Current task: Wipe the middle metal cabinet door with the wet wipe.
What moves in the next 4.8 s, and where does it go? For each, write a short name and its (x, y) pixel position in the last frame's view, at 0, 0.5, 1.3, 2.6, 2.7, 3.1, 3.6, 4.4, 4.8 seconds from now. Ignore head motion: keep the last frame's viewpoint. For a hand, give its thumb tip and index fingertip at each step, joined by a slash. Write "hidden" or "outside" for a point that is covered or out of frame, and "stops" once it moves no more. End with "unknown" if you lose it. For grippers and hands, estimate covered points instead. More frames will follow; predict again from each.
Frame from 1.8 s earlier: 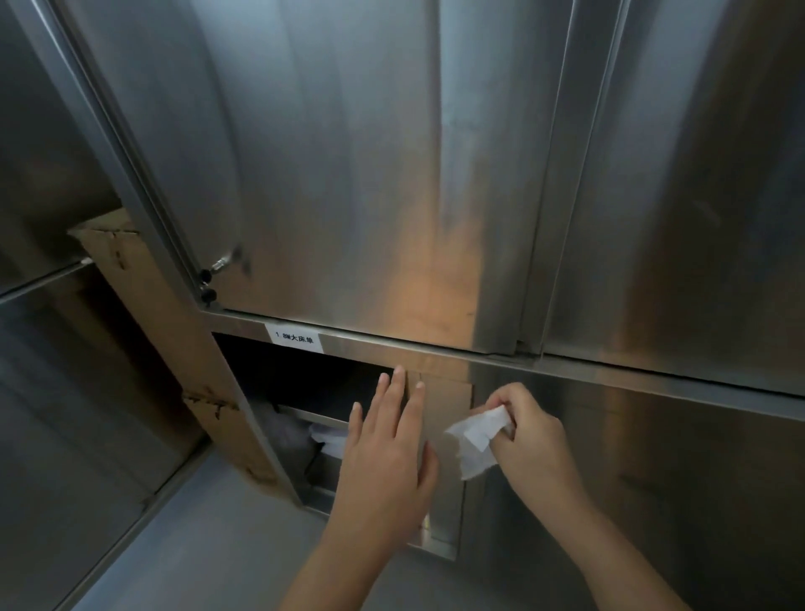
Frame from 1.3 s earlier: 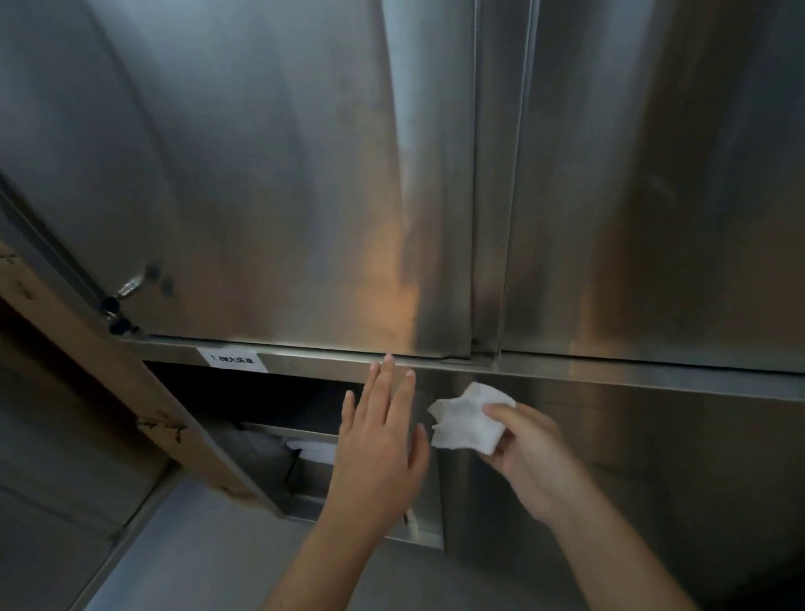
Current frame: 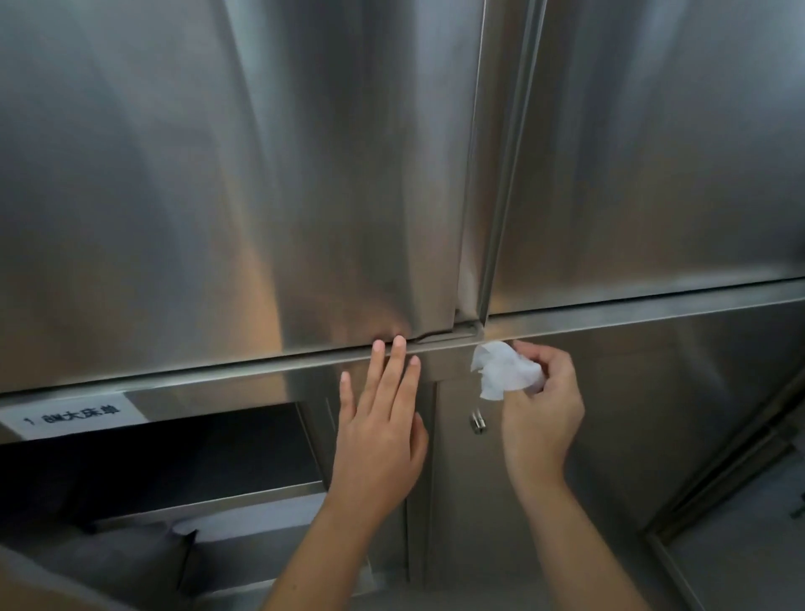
white wet wipe: (504, 370) (435, 404) (425, 408) (436, 398) (435, 394) (432, 403) (432, 410) (431, 400) (428, 417)
left hand: (410, 410)/(409, 356) (404, 394)/(405, 357) (407, 409)/(388, 371) (405, 402)/(388, 373) (406, 403)/(388, 373) (405, 405)/(387, 373) (406, 405)/(387, 374) (407, 406)/(387, 375) (409, 419)/(396, 384)
right hand: (504, 373)/(515, 347) (444, 391)/(441, 375) (438, 411)/(437, 398) (414, 434)/(433, 392) (410, 428)/(433, 384) (405, 442)/(431, 389) (408, 448)/(430, 396) (400, 436)/(426, 380) (414, 452)/(425, 401)

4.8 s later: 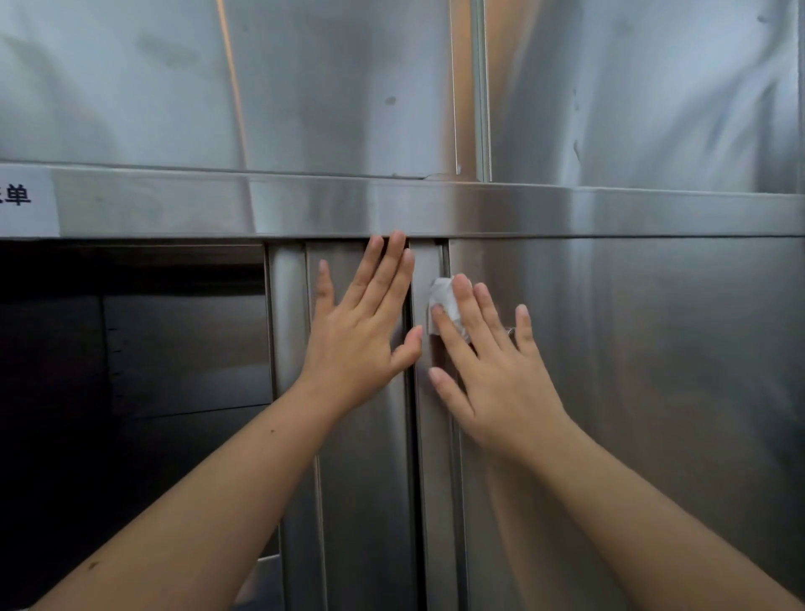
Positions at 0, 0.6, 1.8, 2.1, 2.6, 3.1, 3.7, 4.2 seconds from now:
white wet wipe: (444, 304) (448, 315) (452, 417) (453, 418) (456, 489) (459, 547) (462, 584) (462, 609)
left hand: (418, 319)/(399, 245) (418, 343)/(402, 272) (424, 427)/(404, 352) (426, 466)/(405, 388) (428, 508)/(408, 426) (432, 546)/(408, 463) (429, 581)/(405, 490) (433, 603)/(411, 510)
right hand: (430, 364)/(436, 297) (425, 383)/(442, 311) (423, 504)/(450, 416) (423, 500)/(451, 414) (428, 573)/(455, 480) outside/(459, 538) outside/(460, 576) outside/(460, 598)

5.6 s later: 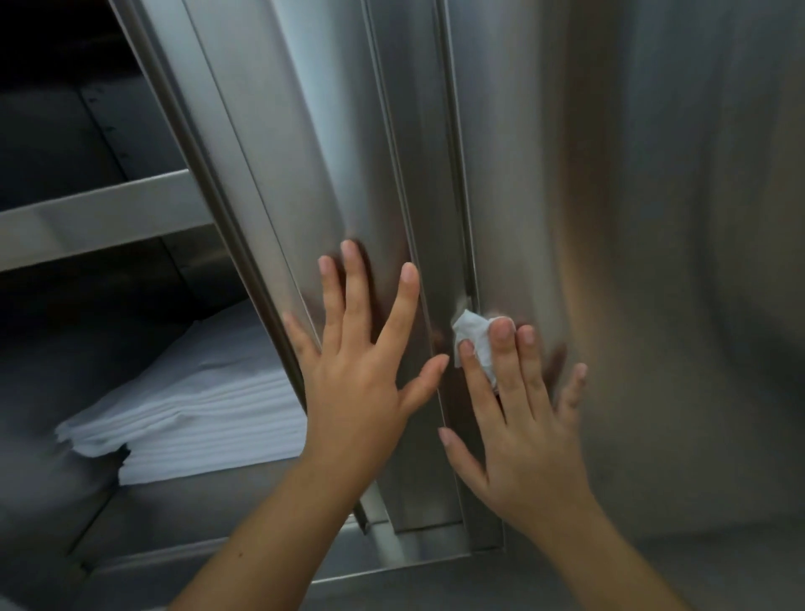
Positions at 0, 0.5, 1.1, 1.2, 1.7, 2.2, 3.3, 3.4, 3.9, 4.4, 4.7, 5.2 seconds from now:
white wet wipe: (475, 340) (485, 411) (495, 485) (496, 497) (493, 432) (499, 502) (501, 538) (501, 536) (473, 521) (452, 527) (459, 522) (463, 535)
left hand: (441, 343)/(398, 254) (450, 410)/(412, 334) (452, 441)/(419, 365) (452, 441)/(419, 366) (454, 440)/(419, 366) (454, 437)/(418, 367) (452, 439)/(418, 368) stops
right hand: (444, 409)/(472, 331) (462, 471)/(483, 402) (477, 538)/(491, 476) (478, 546)/(493, 487) (456, 485)/(490, 421) (475, 547)/(493, 488) (492, 599)/(507, 532) (486, 596)/(504, 537) (454, 602)/(470, 513) (447, 610)/(448, 528) (450, 597)/(457, 515) outside/(463, 546)

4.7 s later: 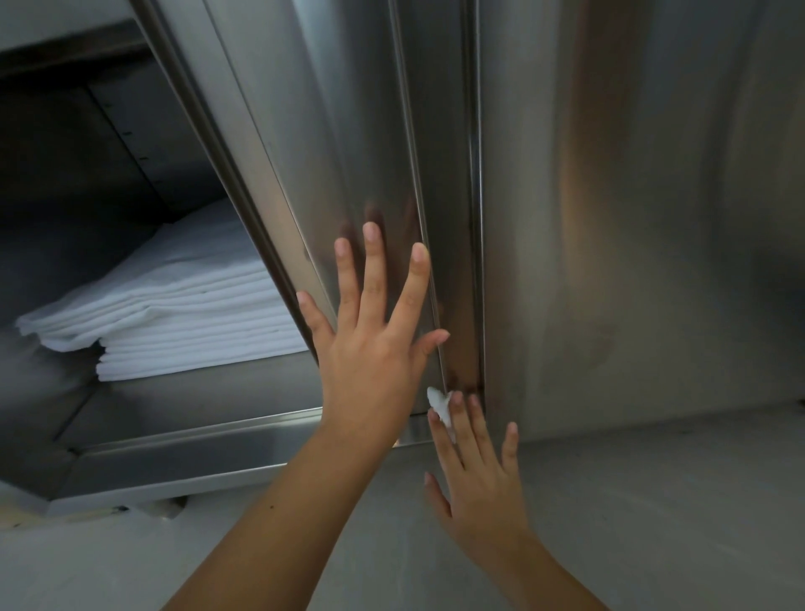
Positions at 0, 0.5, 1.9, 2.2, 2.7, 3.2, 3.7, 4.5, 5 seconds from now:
white wet wipe: (441, 406) (445, 419) (430, 324) (429, 319) (434, 317) (438, 296) (435, 226) (429, 201) (419, 130)
left hand: (439, 321)/(404, 238) (439, 322)/(404, 237) (440, 312)/(405, 215) (434, 302)/(403, 211) (428, 303)/(406, 212) (405, 277)/(404, 200) (387, 216)/(389, 126) (367, 230)/(362, 126) (346, 200)/(323, 86)
right hand: (430, 470)/(440, 398) (436, 482)/(445, 430) (419, 388)/(434, 319) (426, 393)/(432, 319) (418, 413)/(435, 338) (425, 382)/(436, 304) (408, 318)/(461, 222) (391, 303)/(431, 196) (371, 252)/(440, 119)

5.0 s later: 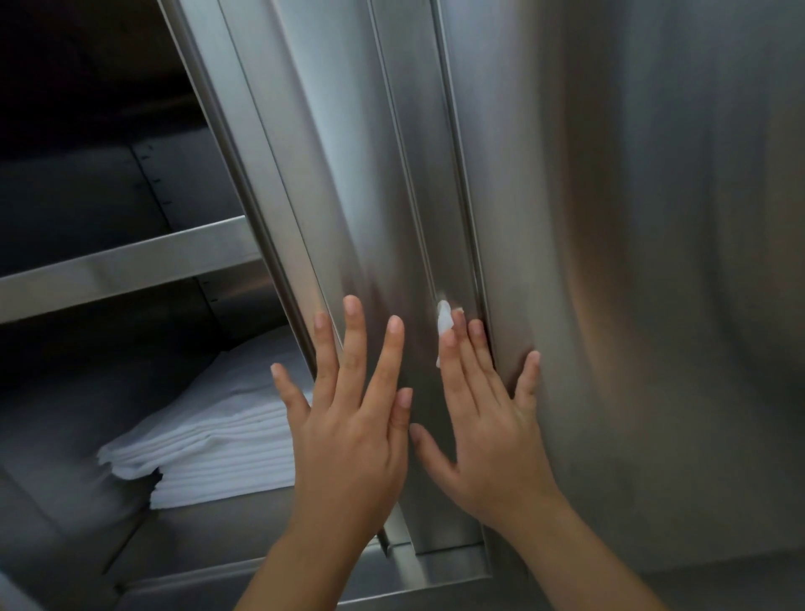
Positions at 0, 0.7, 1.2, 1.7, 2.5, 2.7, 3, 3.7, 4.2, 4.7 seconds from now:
white wet wipe: (445, 324) (441, 312) (423, 240) outside outside outside outside outside outside outside
left hand: (398, 378)/(384, 310) (396, 391)/(384, 320) (378, 286)/(360, 217) (329, 59)/outside outside outside outside outside outside outside
right hand: (414, 408)/(459, 319) (407, 398)/(446, 315) (409, 339)/(430, 243) (360, 122)/(376, 3) outside outside outside outside outside outside

